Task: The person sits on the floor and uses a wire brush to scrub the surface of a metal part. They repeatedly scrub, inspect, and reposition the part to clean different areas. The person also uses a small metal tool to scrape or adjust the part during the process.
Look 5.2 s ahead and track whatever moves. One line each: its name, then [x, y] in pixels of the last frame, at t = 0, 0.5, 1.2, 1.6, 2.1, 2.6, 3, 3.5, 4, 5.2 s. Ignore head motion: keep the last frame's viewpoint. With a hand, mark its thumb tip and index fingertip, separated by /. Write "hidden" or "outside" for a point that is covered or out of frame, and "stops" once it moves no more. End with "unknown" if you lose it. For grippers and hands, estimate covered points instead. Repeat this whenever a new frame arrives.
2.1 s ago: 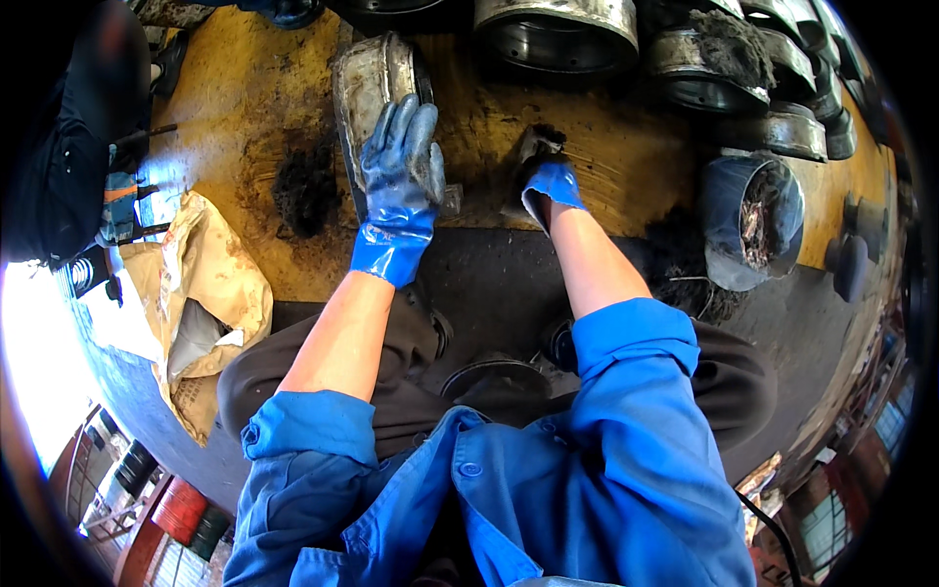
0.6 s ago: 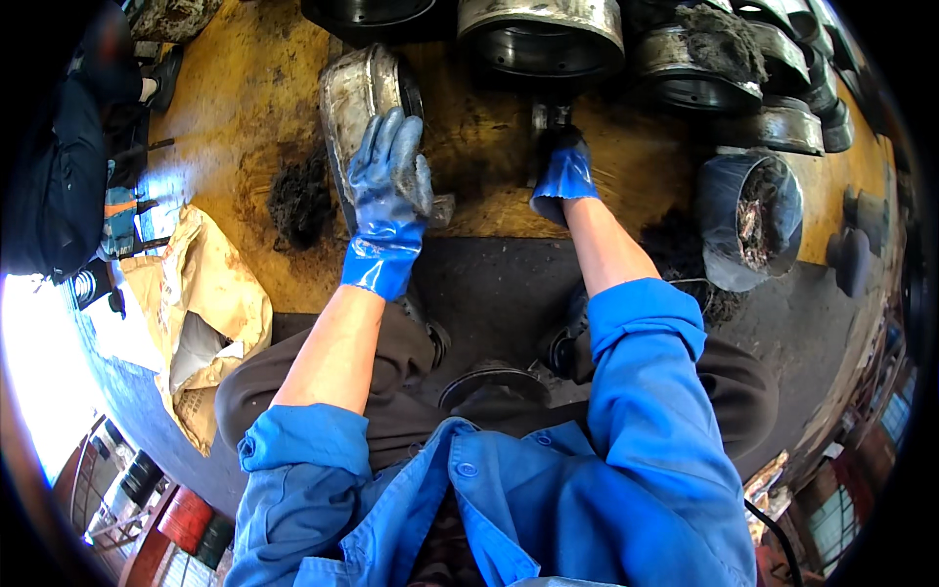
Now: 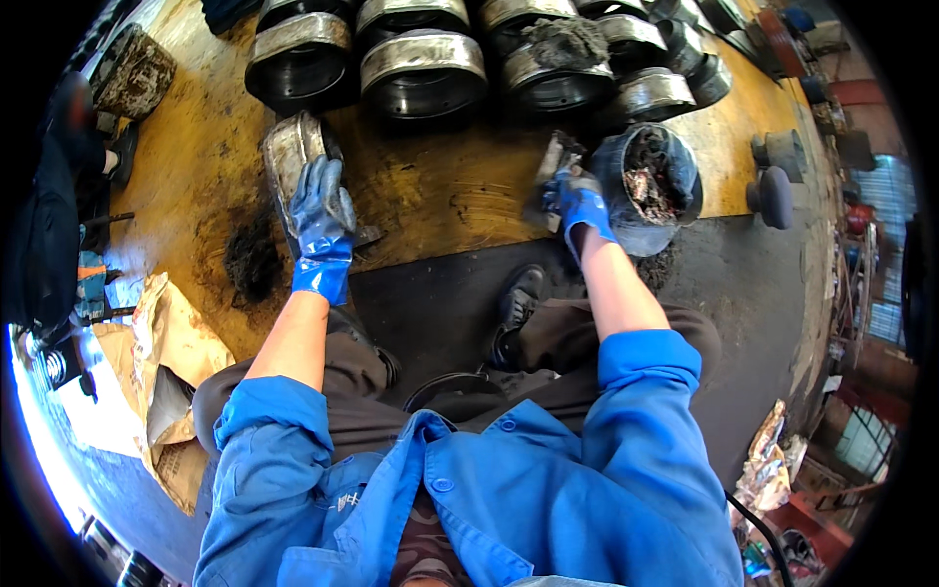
greasy metal housing: [296, 164] [290, 170] [303, 155] [302, 152] [309, 147] [297, 155] [300, 153] [280, 166] [294, 157] [336, 185]
wire brush: [555, 169] [485, 239] [464, 197] [460, 164] [465, 157] [497, 215] [490, 174] [428, 173] [450, 157] [643, 343]
left hand: [337, 192]/[334, 165] [330, 193]/[328, 166] [346, 187]/[343, 159] [342, 190]/[340, 163] [346, 187]/[344, 160] [340, 190]/[338, 163] [341, 190]/[339, 164] [323, 201]/[319, 175] [337, 192]/[333, 165] [299, 179]/[289, 161]
right hand: [558, 168]/[552, 175] [487, 235]/[481, 244] [460, 219]/[462, 210] [460, 160]/[454, 162] [456, 160]/[464, 166] [492, 217]/[504, 217] [500, 170]/[512, 168] [423, 173]/[436, 170] [451, 169]/[454, 169] [640, 344]/[639, 346]

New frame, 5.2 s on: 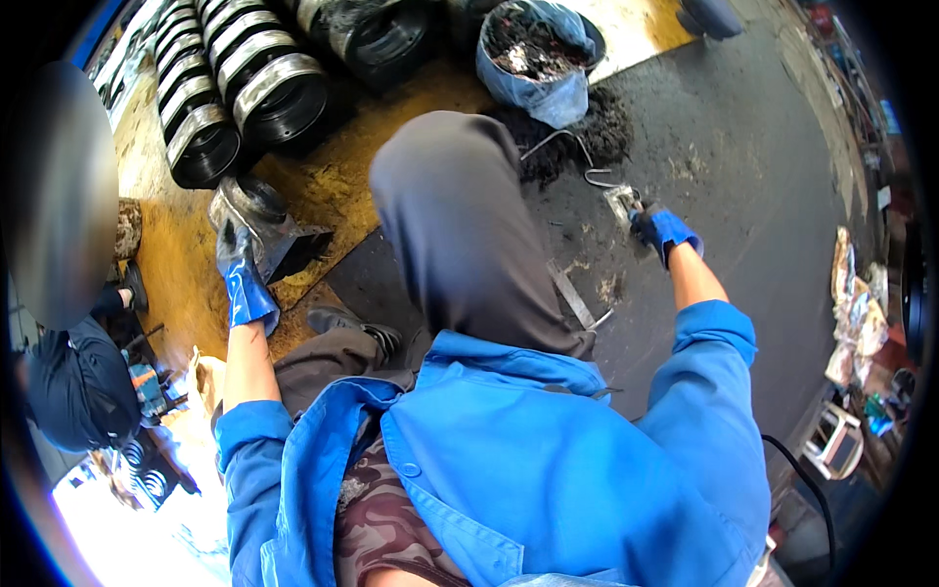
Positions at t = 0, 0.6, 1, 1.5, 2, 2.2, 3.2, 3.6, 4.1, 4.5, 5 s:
greasy metal housing: [261, 220] [230, 239] [241, 238] [240, 238] [231, 244] [236, 231] [246, 231] [225, 232] stops
bent metal rod: [569, 135] [569, 135] [578, 154] [587, 176] [640, 16] [597, 18] [303, 128] [240, 202] [252, 206] [305, 241] [332, 120]
left hand: [235, 232]/[225, 224] [233, 261]/[232, 262] [253, 263]/[244, 270] [253, 254]/[246, 263] [251, 263]/[243, 256] [240, 254]/[249, 248] [265, 245]/[271, 265] [234, 180]/[244, 174] [277, 194]/[290, 188] [268, 196]/[279, 190] [260, 218]/[249, 204]
right hand: [620, 210]/[623, 213] [588, 196]/[601, 192] [566, 183]/[574, 176] [606, 179]/[615, 167] [669, 51]/[672, 55] outside [326, 93]/[329, 93] [261, 175]/[280, 178] [305, 185]/[296, 174] [347, 224]/[340, 218] [331, 112]/[358, 136]

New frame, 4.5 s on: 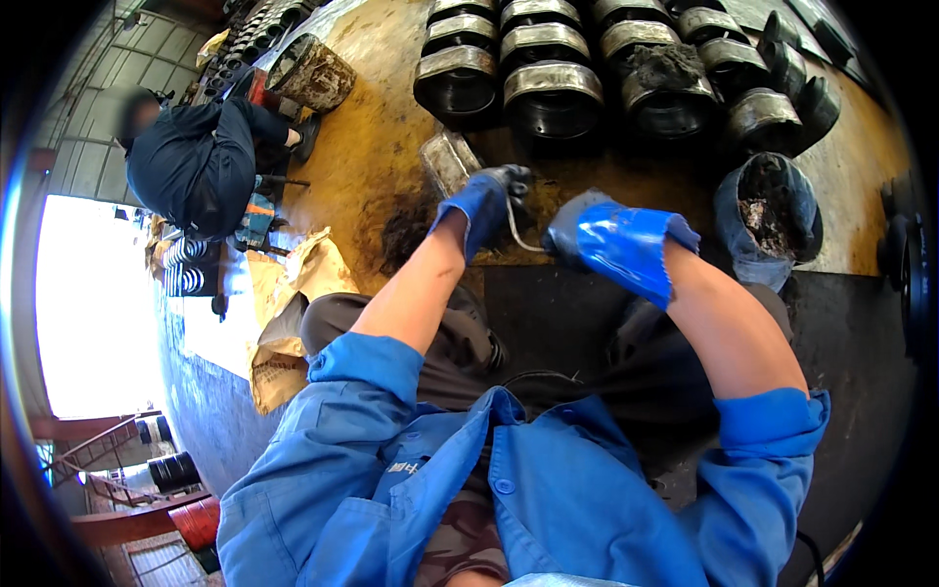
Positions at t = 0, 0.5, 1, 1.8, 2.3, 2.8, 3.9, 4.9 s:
greasy metal housing: [452, 166] [452, 160] [446, 147] [447, 148] [443, 149] [448, 152] [451, 152] [439, 167]
bent metal rod: [516, 235] [618, 163] [600, 194] [588, 204] [590, 203] [590, 192] [542, 192] [563, 197]
left hand: [507, 168]/[519, 171] [484, 178]/[482, 159] [489, 192]/[486, 167] [488, 193]/[488, 167] [489, 192]/[487, 166] [489, 187]/[487, 165] [490, 186]/[487, 166] [503, 229]/[509, 187]
right hand: [567, 255]/[562, 243] [622, 155]/[623, 189] [620, 192]/[593, 210] [619, 202]/[592, 219] [620, 201]/[592, 217] [616, 192]/[588, 208] [563, 184]/[553, 204] [567, 187]/[568, 203]

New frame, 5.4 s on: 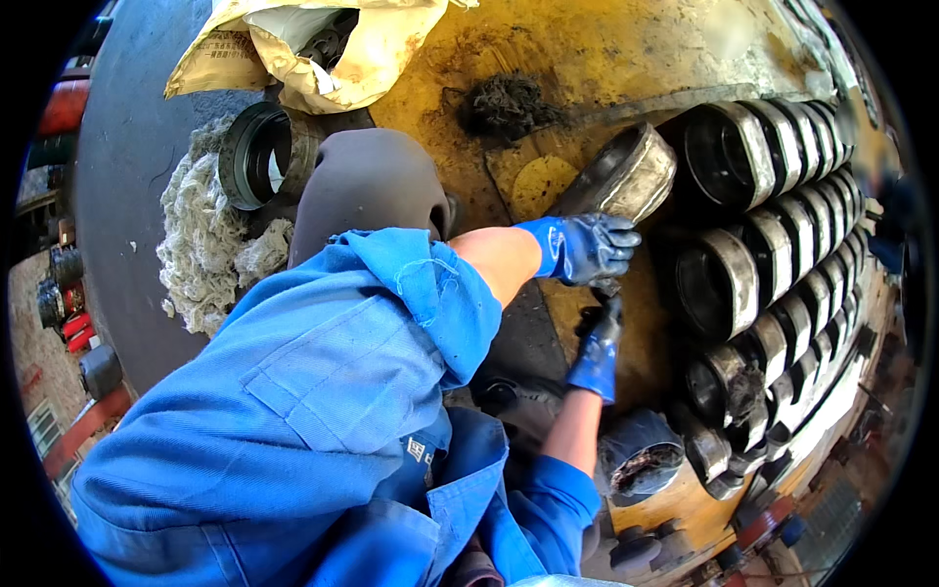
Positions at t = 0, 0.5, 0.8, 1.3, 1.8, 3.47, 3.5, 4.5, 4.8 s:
bent metal rod: [608, 295] [600, 290] [598, 286] [620, 306] hidden [593, 301] [593, 301] [580, 283] [611, 303]
left hand: [601, 285]/[621, 265] [597, 281]/[618, 265] [597, 277]/[617, 263] [601, 274]/[622, 261] [599, 278]/[618, 264] [603, 286]/[620, 266] [603, 286]/[620, 267] [598, 277]/[625, 271] [591, 265]/[619, 258]
right hand: [620, 302]/[601, 297] [614, 300]/[592, 296] [606, 295]/[589, 294] [618, 308]/[613, 304] [604, 306]/[598, 305] [586, 319]/[583, 320] [579, 313]/[576, 314] [581, 312]/[577, 315] [590, 305]/[585, 310]

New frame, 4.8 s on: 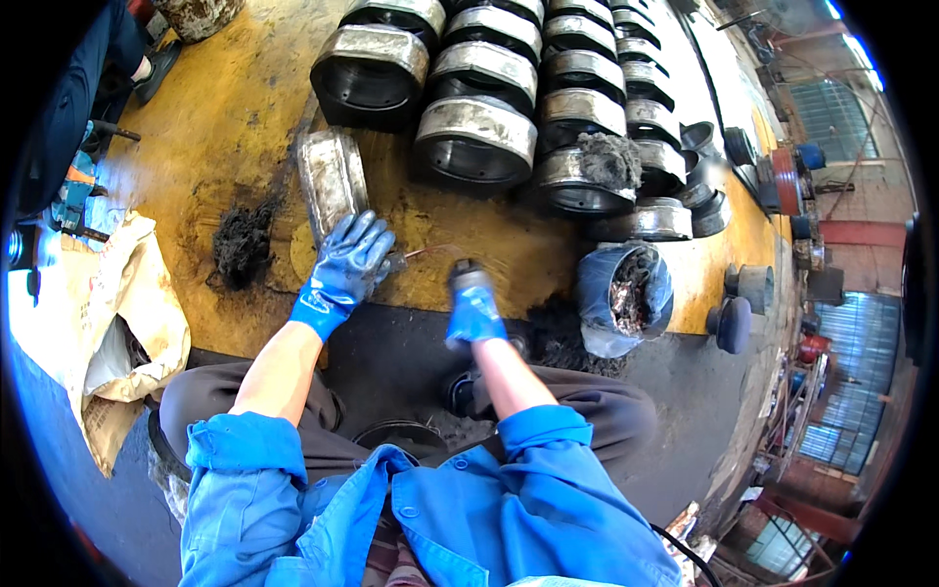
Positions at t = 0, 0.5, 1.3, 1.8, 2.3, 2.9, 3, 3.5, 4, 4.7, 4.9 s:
bent metal rod: [446, 248] [427, 259] [438, 252] [424, 255] [406, 267] [450, 243] [395, 267] [440, 247] [396, 262] [393, 262] [388, 263]
right hand: [434, 270]/[440, 275] [435, 280]/[441, 278] [439, 273]/[438, 280] [437, 276]/[441, 277] [414, 302]/[416, 299] [438, 276]/[439, 273] [412, 285]/[416, 280] [432, 286]/[435, 287] [397, 308]/[395, 301] [405, 296]/[407, 296] [405, 294]/[407, 293]

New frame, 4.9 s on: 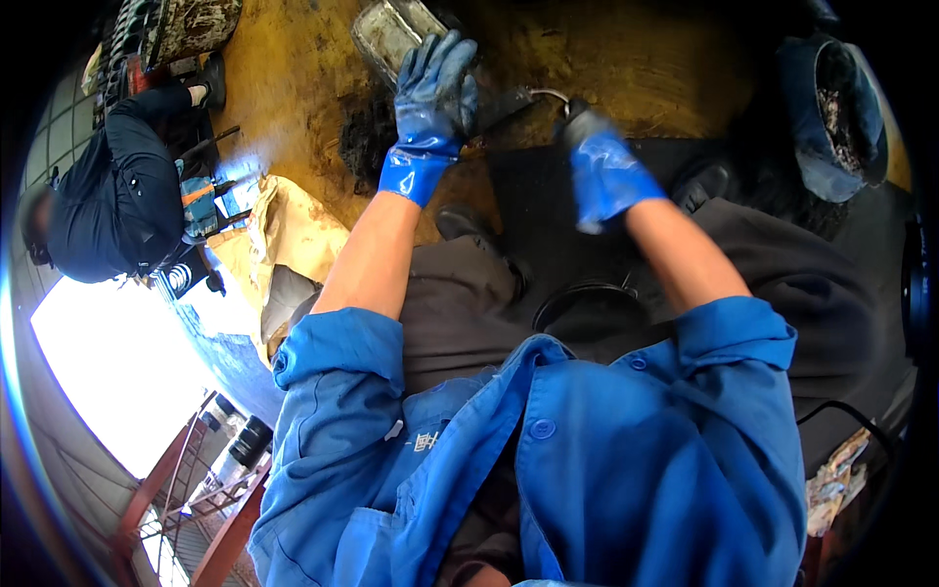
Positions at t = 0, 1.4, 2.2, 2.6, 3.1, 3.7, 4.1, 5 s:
greasy metal housing: [403, 47] [415, 38] [428, 37] [422, 39] [419, 41] [418, 34] [464, 55] [464, 55]
bent metal rod: [550, 92] [605, 85] [597, 105] [604, 99] [612, 85] hidden hidden hidden
left hand: [469, 75]/[476, 46] [475, 76]/[476, 48] [482, 74]/[487, 45] [479, 74]/[483, 40] [495, 88]/[488, 52] [501, 47]/[496, 29] [347, 43]/[316, 4] [165, 186]/[167, 136]
right hand: [582, 123]/[586, 121] [617, 126]/[624, 123] [607, 119]/[608, 108] [614, 112]/[621, 106] [631, 127]/[624, 112] [590, 117]/[602, 108] [573, 95]/[581, 97] [585, 91]/[588, 100]

